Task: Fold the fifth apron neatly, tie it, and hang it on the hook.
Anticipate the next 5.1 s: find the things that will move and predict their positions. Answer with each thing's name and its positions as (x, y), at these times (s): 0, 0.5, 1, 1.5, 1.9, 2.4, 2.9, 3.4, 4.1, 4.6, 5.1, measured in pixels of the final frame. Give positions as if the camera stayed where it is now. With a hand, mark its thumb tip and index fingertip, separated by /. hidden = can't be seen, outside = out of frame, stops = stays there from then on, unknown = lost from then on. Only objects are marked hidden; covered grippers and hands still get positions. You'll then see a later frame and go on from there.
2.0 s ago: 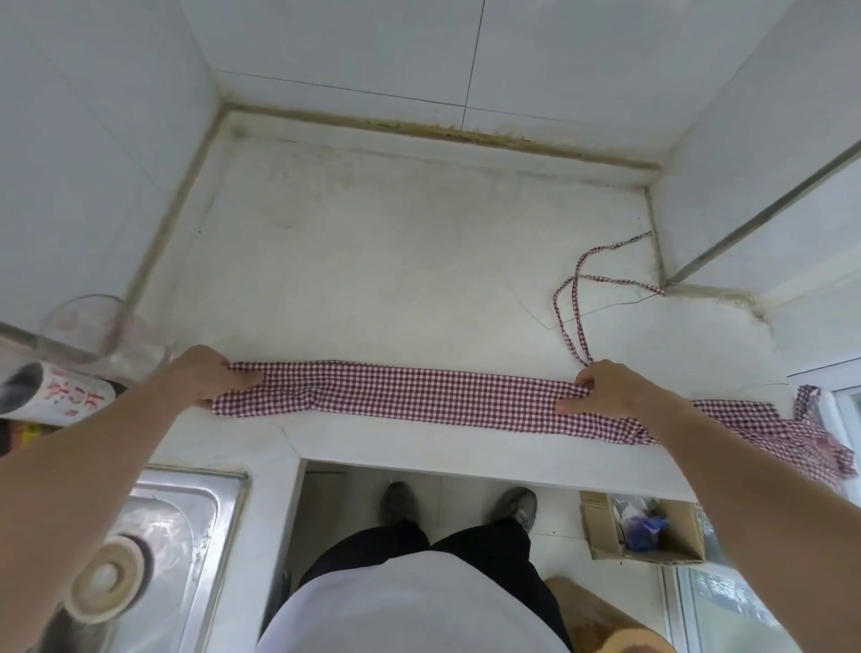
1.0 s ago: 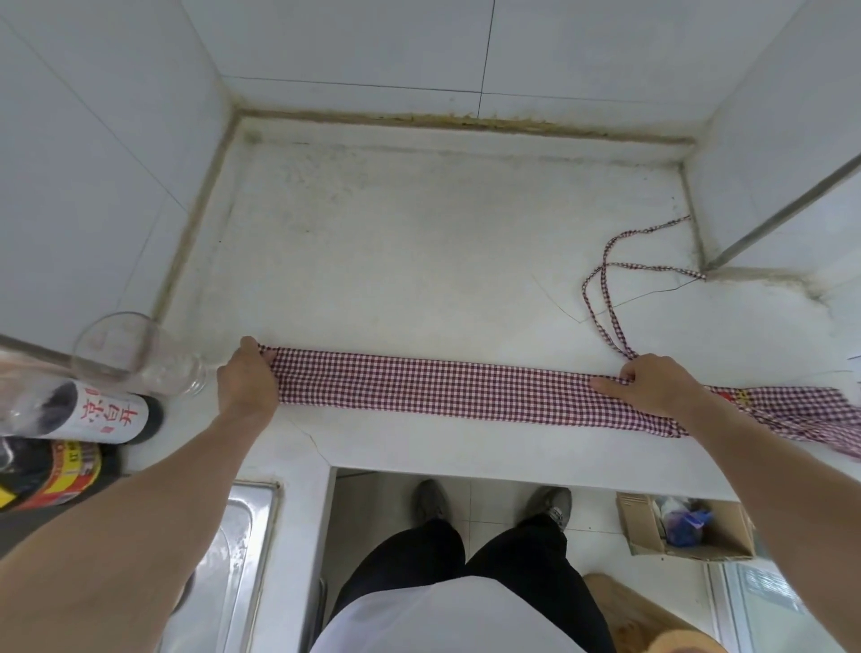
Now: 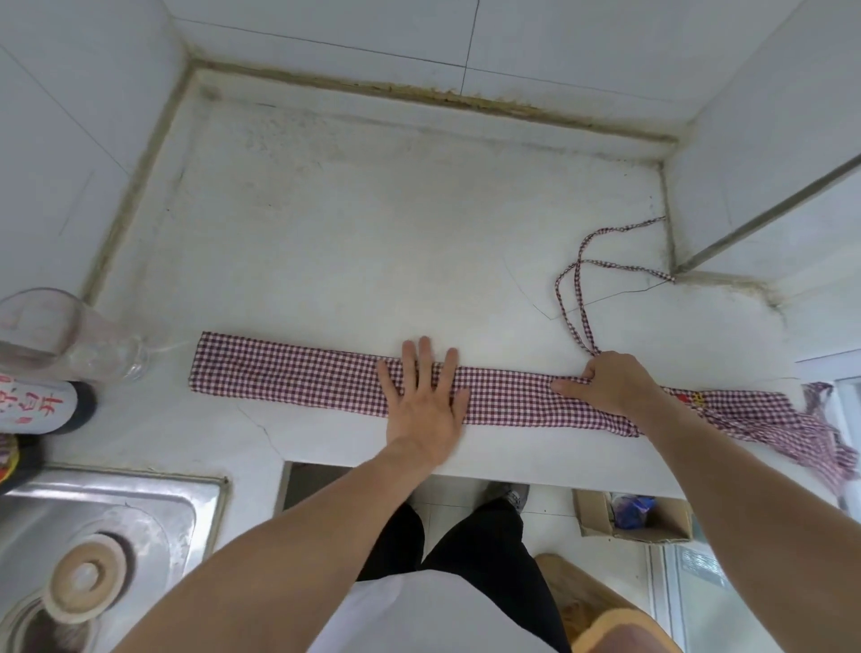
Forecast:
red and white checkered apron: (511, 399) (471, 373) (470, 374) (486, 369) (514, 373) (525, 377) (551, 380) (561, 380) (575, 381) (541, 376) (521, 375)
left hand: (464, 384)/(450, 345) (388, 354)/(371, 313) (581, 387)/(577, 344) (592, 393)/(580, 350) (606, 395)/(582, 350) (614, 396)/(596, 350) (610, 394)/(588, 350) (743, 425)/(728, 376) (744, 409)/(709, 361) (700, 383)/(688, 366) (661, 379)/(646, 372)
right hand: (549, 383)/(591, 392) (599, 386)/(621, 401) (598, 391)/(622, 398) (753, 420)/(728, 406) (827, 394)/(830, 369) (836, 408)/(828, 394) outside/(830, 397) (848, 381)/(843, 368) (740, 374)/(743, 345) (711, 394)/(708, 381) (705, 364)/(709, 344)

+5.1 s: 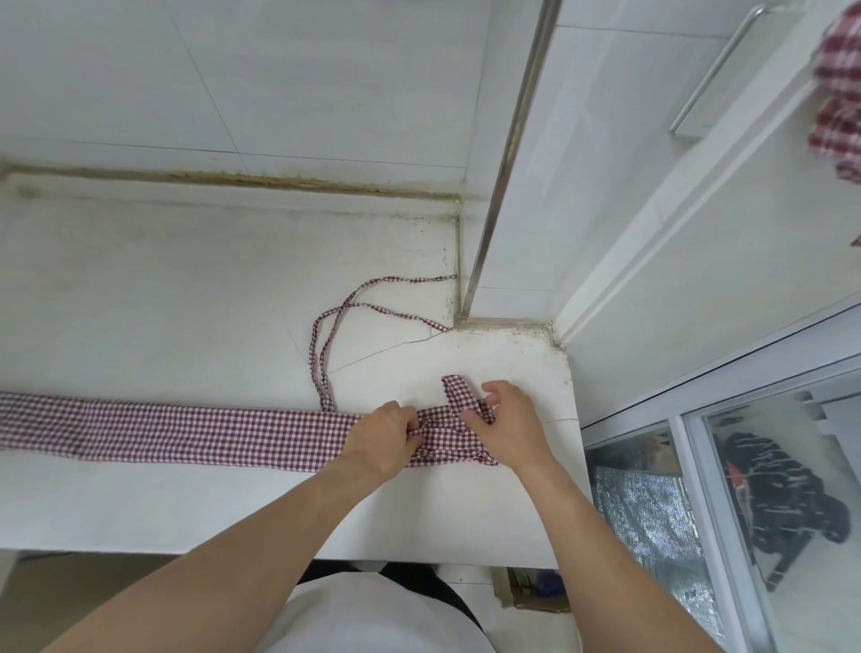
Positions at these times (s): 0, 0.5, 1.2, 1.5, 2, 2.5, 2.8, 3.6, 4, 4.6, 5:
red and white checkered apron: (249, 438) (240, 437) (247, 434) (250, 430) (249, 430) (254, 430) (247, 428) (230, 431) (192, 425) (177, 420) (171, 418)
left hand: (421, 429)/(413, 422) (419, 434)/(410, 427) (423, 431)/(424, 423) (420, 429)/(421, 426) (422, 426)/(421, 422) (421, 423)/(434, 401) (412, 434)/(418, 420) (413, 432)/(419, 432) (406, 413)/(403, 416) (338, 427)/(349, 419) (338, 427)/(340, 393)
right hand: (464, 411)/(479, 389) (442, 427)/(436, 429) (467, 440)/(463, 425) (466, 442)/(470, 421) (482, 419)/(486, 401) (485, 415)/(502, 410) (484, 418)/(489, 420) (425, 402)/(418, 411) (409, 417)/(395, 400) (373, 422)/(374, 427) (371, 416)/(373, 423)

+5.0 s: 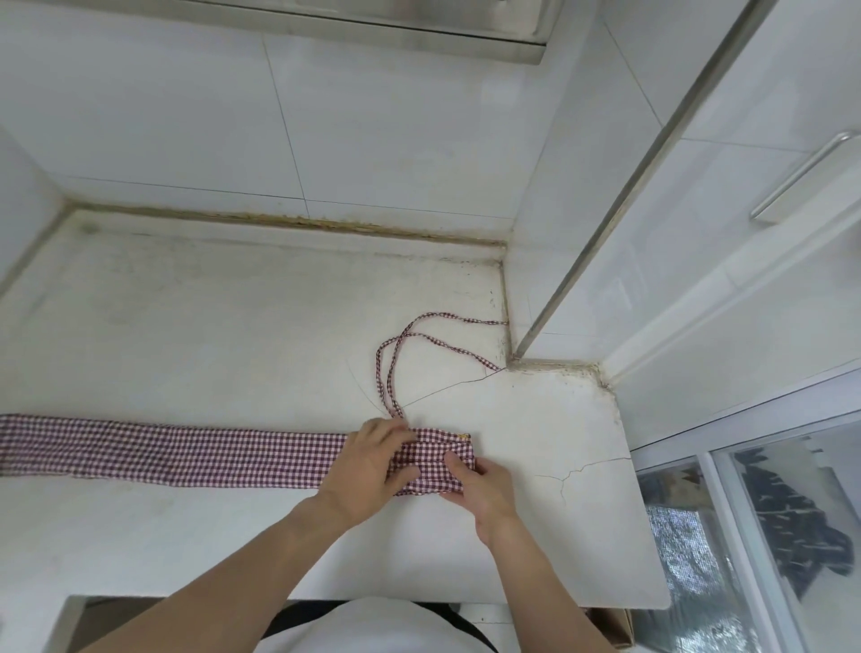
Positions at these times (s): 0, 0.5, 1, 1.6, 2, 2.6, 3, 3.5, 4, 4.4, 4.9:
red and white checkered apron: (256, 459) (259, 461) (234, 457) (215, 456) (242, 460) (265, 481) (306, 462) (332, 449) (351, 454) (390, 448) (391, 434)
left hand: (416, 468)/(412, 433) (402, 486)/(414, 466) (352, 405)/(387, 447) (327, 443)/(319, 436) (351, 463)/(342, 436) (358, 487)/(360, 452) (380, 447)/(407, 453) (348, 437)/(336, 439) (347, 446)/(332, 444) (380, 454)/(359, 455) (365, 448)/(338, 430)
right hand: (445, 456)/(445, 462) (432, 461)/(428, 456) (386, 441)/(372, 447) (346, 456)/(353, 461) (355, 467)/(377, 470) (387, 476)/(401, 471) (386, 434)/(395, 436) (367, 465)/(406, 459) (386, 465)/(404, 457) (413, 441)/(451, 427) (400, 440)/(426, 407)

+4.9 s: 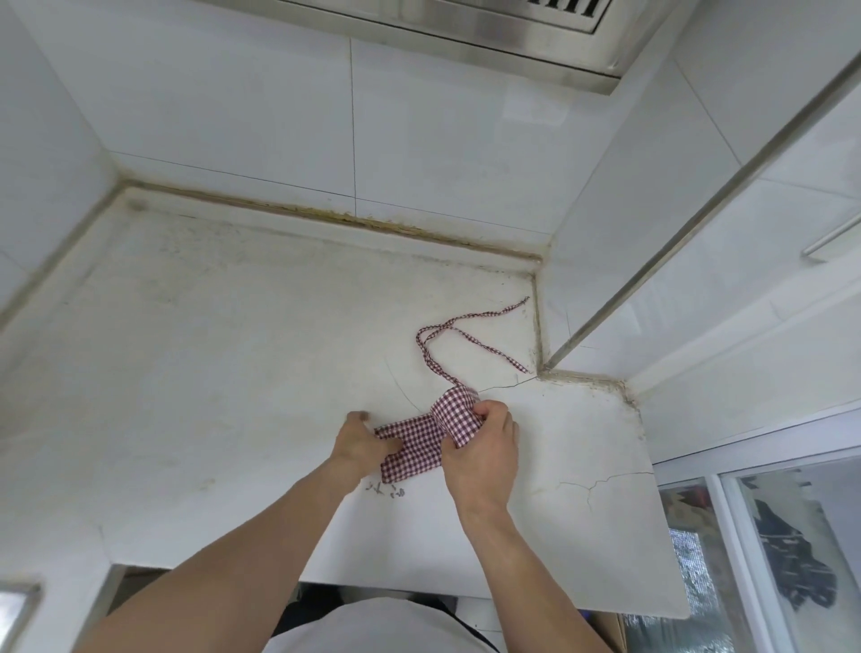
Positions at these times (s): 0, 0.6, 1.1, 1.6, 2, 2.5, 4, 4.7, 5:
red and white checkered apron: (433, 431) (425, 427) (433, 425) (410, 443) (409, 466) (428, 477) (416, 427) (410, 381) (377, 353)
left hand: (406, 442)/(375, 423) (405, 453)/(408, 455) (415, 403)/(430, 422) (404, 431)/(397, 410) (387, 454)/(402, 423) (420, 441)/(415, 427) (404, 383)/(404, 386) (396, 372)/(381, 387) (368, 358)/(352, 367)
right hand: (446, 437)/(473, 407) (412, 459)/(436, 422) (411, 458)/(433, 414) (460, 422)/(458, 422) (467, 418)/(463, 415) (477, 406)/(483, 376) (472, 402)/(430, 359) (477, 344)/(489, 349) (533, 403)/(545, 408)

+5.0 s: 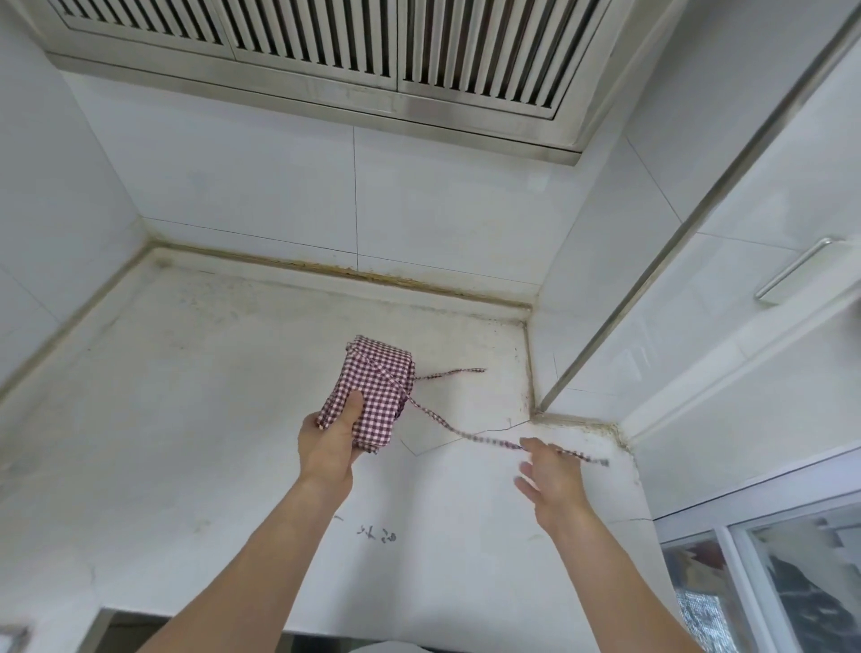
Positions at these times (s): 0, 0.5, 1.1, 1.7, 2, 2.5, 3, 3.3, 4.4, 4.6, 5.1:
red and white checkered apron: (370, 393) (422, 390) (456, 426) (478, 457) (475, 456) (493, 469) (429, 486) (423, 503) (423, 514) stops
left hand: (360, 397)/(346, 407) (424, 405)/(392, 399) (405, 403)/(408, 395) (412, 459)/(399, 483) (433, 487)/(431, 437) (446, 474)/(442, 501) (440, 470)/(429, 503) (420, 482)/(399, 508) (446, 492)/(432, 512) (448, 497)/(431, 510) (455, 499)/(444, 510)
right hand: (519, 442)/(532, 448) (428, 448)/(436, 370) (439, 444)/(458, 423) (470, 474)/(474, 433) (469, 479)/(469, 434) (483, 473)/(500, 457) (418, 514)/(445, 472) (409, 507)/(424, 496) (471, 510)/(458, 497) (516, 408)/(513, 397) (456, 513)/(460, 529)

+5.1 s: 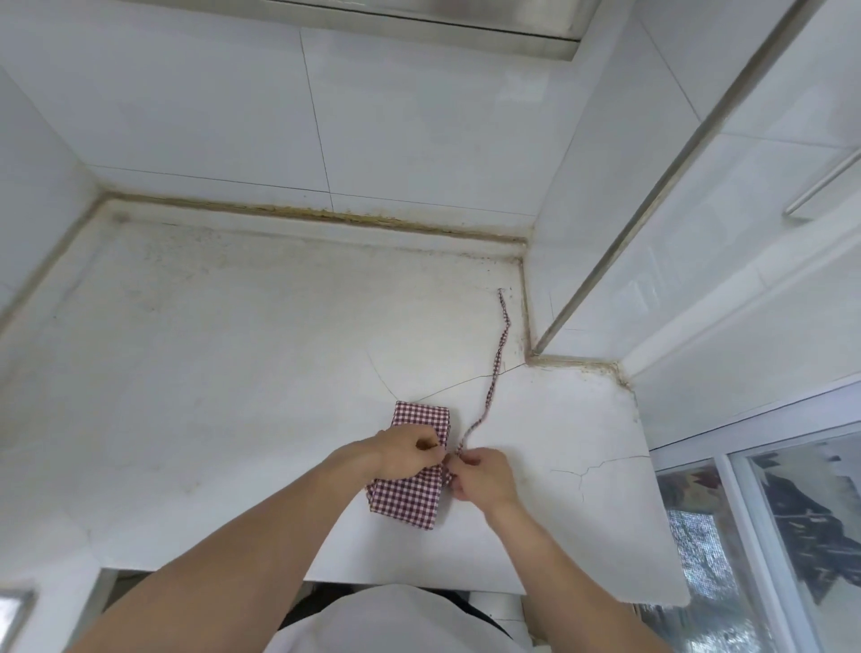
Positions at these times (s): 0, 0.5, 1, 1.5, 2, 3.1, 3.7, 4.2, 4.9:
red and white checkered apron: (410, 467) (429, 488) (430, 490) (411, 480) (412, 470) (409, 468) (407, 461) (408, 461) (414, 450)
left hand: (445, 450)/(434, 461) (408, 454)/(433, 443) (417, 442)/(445, 433) (422, 439)/(408, 435) (320, 442)/(320, 431) (407, 449)/(415, 443) (404, 448)/(395, 452) (406, 436)/(393, 460) (387, 448)/(365, 468)
right hand: (447, 462)/(451, 478) (445, 427)/(432, 432) (419, 437)/(417, 435) (430, 427)/(423, 448) (430, 424)/(426, 442) (428, 439)/(423, 446) (407, 473)/(412, 459) (421, 437)/(436, 466) (486, 429)/(484, 455)

